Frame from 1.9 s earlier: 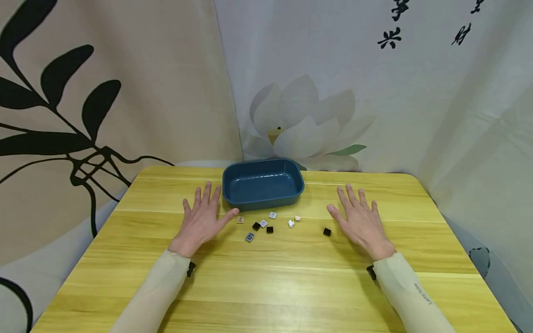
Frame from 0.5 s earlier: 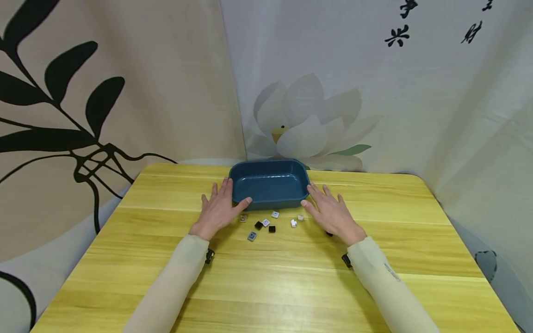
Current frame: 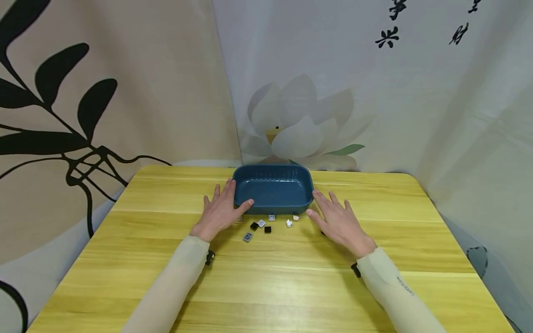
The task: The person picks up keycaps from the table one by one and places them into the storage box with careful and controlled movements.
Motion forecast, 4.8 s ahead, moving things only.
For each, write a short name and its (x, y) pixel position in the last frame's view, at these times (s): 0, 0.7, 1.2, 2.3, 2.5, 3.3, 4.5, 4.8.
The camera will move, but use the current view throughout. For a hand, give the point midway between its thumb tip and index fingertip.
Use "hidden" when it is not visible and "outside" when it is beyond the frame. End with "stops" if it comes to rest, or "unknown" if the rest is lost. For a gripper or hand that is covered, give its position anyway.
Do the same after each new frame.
black keycap: (325, 232) (325, 232) (324, 234) (307, 199) (303, 194) (295, 188) (300, 190) (300, 190)
right hand: (306, 201) (314, 231) (317, 235) (298, 201) (293, 196) (286, 189) (284, 221) (279, 229)

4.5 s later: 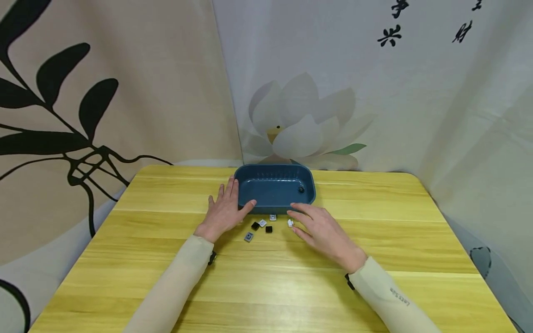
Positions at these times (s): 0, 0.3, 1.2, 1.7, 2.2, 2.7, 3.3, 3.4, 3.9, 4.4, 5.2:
white keycap: (290, 223) hidden hidden hidden (297, 228) (297, 216) (296, 199) (296, 197) (293, 192) (291, 193) (287, 194)
right hand: (285, 221) (280, 229) (284, 233) (288, 235) (290, 229) (289, 217) (288, 200) (288, 198) (285, 193) (282, 188) (293, 201)

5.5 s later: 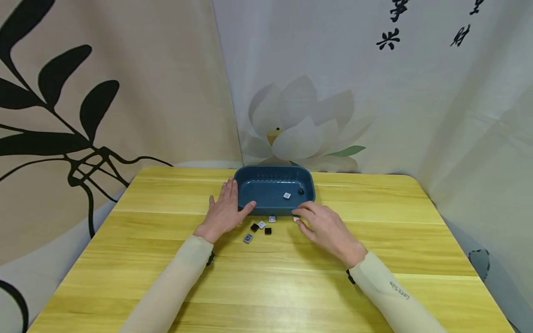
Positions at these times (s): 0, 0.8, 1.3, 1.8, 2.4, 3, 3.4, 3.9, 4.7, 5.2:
beige keycap: (296, 219) hidden hidden (300, 226) (299, 211) (298, 196) (295, 192) (293, 193) (290, 201) (290, 201)
right hand: (290, 218) (288, 227) (295, 232) (293, 227) (291, 212) (289, 198) (286, 194) (286, 194) (300, 185) (299, 191)

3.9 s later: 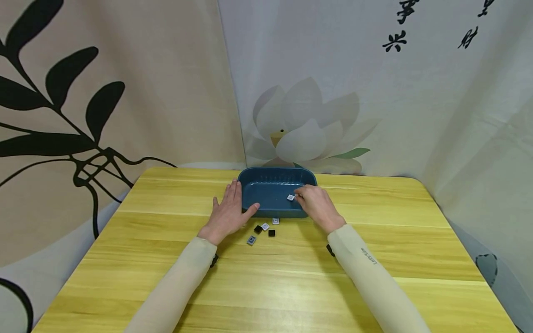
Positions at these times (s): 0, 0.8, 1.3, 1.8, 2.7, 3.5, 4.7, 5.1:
red keycap: hidden hidden hidden hidden (215, 226) (224, 216) (266, 193) (269, 195)
right hand: (290, 196) (304, 187) (303, 193) (304, 193) unknown

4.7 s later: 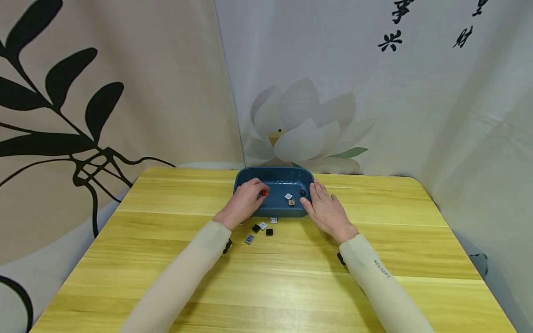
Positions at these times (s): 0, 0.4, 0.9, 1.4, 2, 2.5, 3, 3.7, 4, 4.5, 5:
red keycap: (264, 192) (267, 194) (270, 201) stops
beige keycap: (241, 221) (241, 221) (241, 221) (241, 221) (241, 221) (241, 221) (241, 221) hidden hidden hidden (262, 208)
left hand: (262, 194) (265, 195) (265, 190) (255, 189) (239, 205) (232, 217) (237, 227) (238, 230) (237, 231) (245, 226) (259, 211)

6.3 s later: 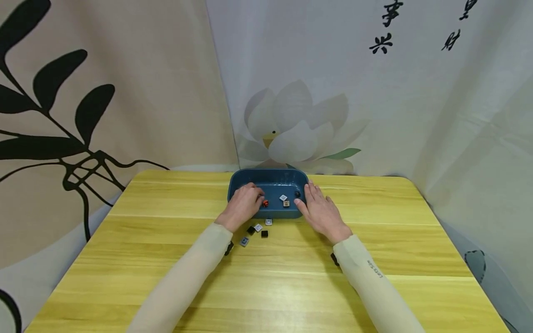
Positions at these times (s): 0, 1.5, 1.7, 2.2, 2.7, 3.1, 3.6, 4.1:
blue-gray keycap: (244, 241) (244, 241) (244, 241) (245, 240) (245, 239) (248, 229) (252, 214) (255, 199)
left hand: (259, 197) (251, 234) (251, 245) (244, 251) (239, 244) (244, 234) (252, 217) (254, 200)

